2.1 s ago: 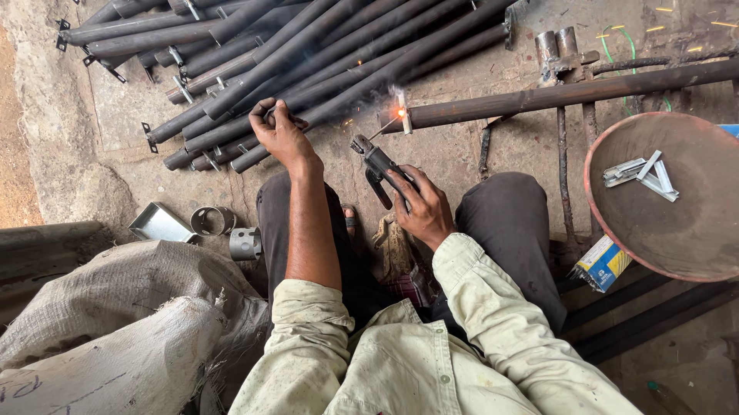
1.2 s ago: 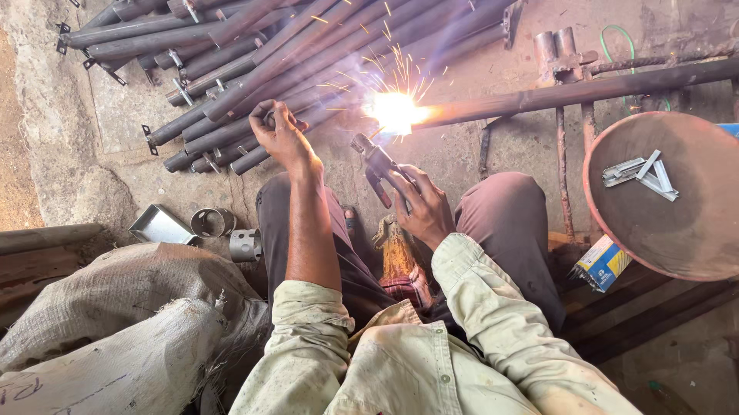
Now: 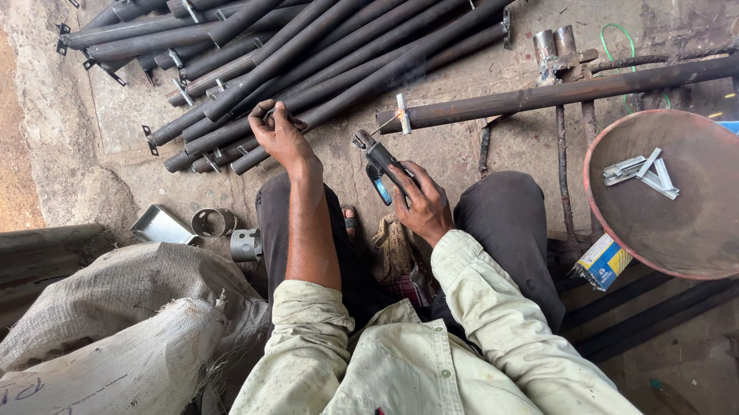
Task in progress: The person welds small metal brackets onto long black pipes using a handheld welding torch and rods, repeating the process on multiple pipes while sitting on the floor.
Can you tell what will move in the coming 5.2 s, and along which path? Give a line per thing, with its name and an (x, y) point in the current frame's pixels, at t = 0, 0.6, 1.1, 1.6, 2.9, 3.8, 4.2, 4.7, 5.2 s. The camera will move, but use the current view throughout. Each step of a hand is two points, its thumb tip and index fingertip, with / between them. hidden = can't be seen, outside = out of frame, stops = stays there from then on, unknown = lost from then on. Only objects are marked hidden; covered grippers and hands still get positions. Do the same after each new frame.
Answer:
welding electrode holder with rod: (383, 160) (386, 155) (522, 123) (565, 163) (715, 211) (702, 217) (701, 214) (690, 187) (660, 142)
small silver metal bracket: hidden hidden hidden hidden hidden (608, 148) (624, 153) (578, 116) (434, 151)
left hand: (279, 102)/(272, 103) (280, 103)/(274, 103) (309, 96)/(303, 97) (378, 103)/(373, 100) (599, 146)/(614, 145) (607, 138)/(601, 131) (624, 144)/(621, 139) (569, 115)/(571, 105) (420, 157)/(423, 146)
right hand: (399, 188)/(392, 165) (401, 186)/(398, 162) (516, 149)/(521, 134) (588, 187)/(566, 164) (713, 222)/(712, 198) (702, 225)/(697, 199) (697, 222)/(692, 196) (670, 185)/(671, 178) (645, 139)/(639, 137)

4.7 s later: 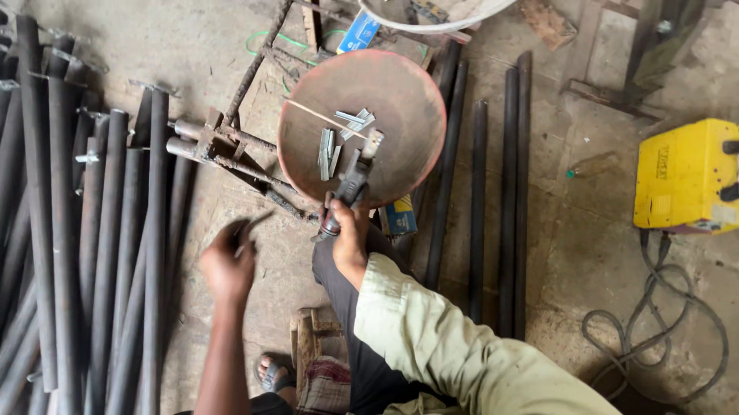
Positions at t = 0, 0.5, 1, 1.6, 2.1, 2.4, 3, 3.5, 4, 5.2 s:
welding electrode holder with rod: (352, 182) (292, 200) (269, 212) (260, 215) (249, 229) (233, 260) (232, 288) (229, 303) (273, 256) (216, 345)
small silver metal bracket: (256, 221) (220, 359) (182, 350) (140, 385) (145, 390) (141, 388) (169, 371) (197, 340) (196, 329) (191, 331)
left hand: (248, 233)/(244, 223) (214, 382)/(208, 371) (182, 383)/(178, 370) (163, 396)/(163, 396) (168, 384)/(172, 384) (167, 376)/(170, 372) (191, 363)/(199, 360) (219, 345)/(224, 340) (215, 339)/(220, 336) (207, 337)/(216, 336)
right hand: (337, 205)/(341, 187) (271, 226)/(288, 201) (249, 240)/(266, 215) (243, 243)/(256, 217) (236, 263)/(249, 222) (221, 302)/(231, 243) (222, 327)/(224, 273) (231, 344)/(227, 289) (261, 292)/(288, 228) (238, 380)/(207, 334)

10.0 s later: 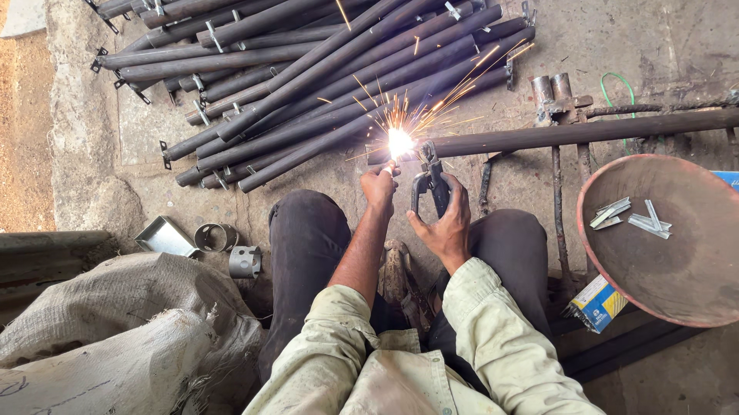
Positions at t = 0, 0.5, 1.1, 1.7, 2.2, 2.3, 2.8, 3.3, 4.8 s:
welding electrode holder with rod: (436, 180) (440, 177) (437, 178) (436, 178) (438, 178) (437, 177) (438, 177) (494, 174) (387, 181)
left hand: (392, 162)/(395, 166) (392, 161)/(396, 167) (393, 162)/(397, 168) (392, 164)/(396, 168) (388, 161)/(380, 163) (380, 156)/(372, 159) (308, 116)/(302, 120) stops
right hand: (410, 212)/(445, 174) (413, 209)/(449, 174) (411, 211)/(445, 174) (411, 212)/(443, 174) (413, 210)/(447, 175) (413, 210)/(447, 174) (413, 209)/(445, 173) (492, 175)/(509, 159) (399, 209)/(395, 184)

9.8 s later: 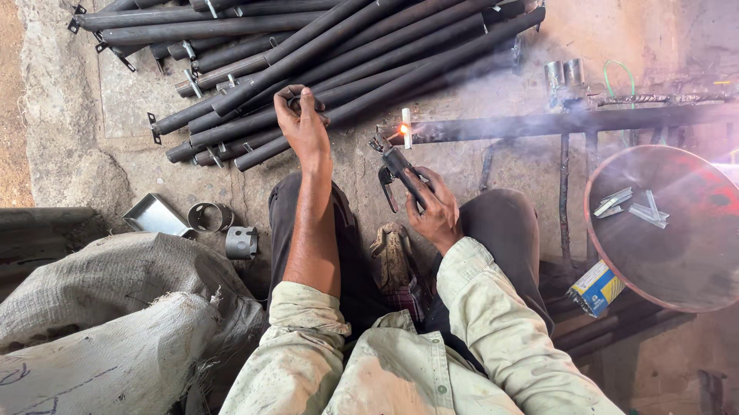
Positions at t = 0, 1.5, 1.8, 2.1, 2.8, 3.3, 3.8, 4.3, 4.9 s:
welding electrode holder with rod: (396, 163) (659, 201) (669, 227) (661, 263) (665, 257) (656, 253) (660, 247) (678, 236) (667, 200)
small silver metal bracket: hidden hidden hidden hidden (625, 163) (601, 172) (600, 170) (597, 143) (440, 155)
small silver metal bracket: hidden hidden hidden hidden (642, 167) (604, 178) (602, 175) (630, 175) (630, 175)
left hand: (305, 88)/(302, 91) (506, 227)/(520, 216) (524, 204)/(532, 195) (596, 176)/(602, 162) (611, 172)/(609, 157) (595, 159)/(597, 153) (575, 159)/(598, 156) (596, 146)/(608, 136) (427, 156)/(427, 150)
right hand: (411, 193)/(406, 169) (665, 218)/(645, 204) (666, 237)/(654, 223) (665, 262)/(657, 241) (668, 252)/(661, 234) (661, 246)/(652, 231) (658, 244)/(649, 225) (664, 227)/(655, 213) (628, 189)/(618, 183)

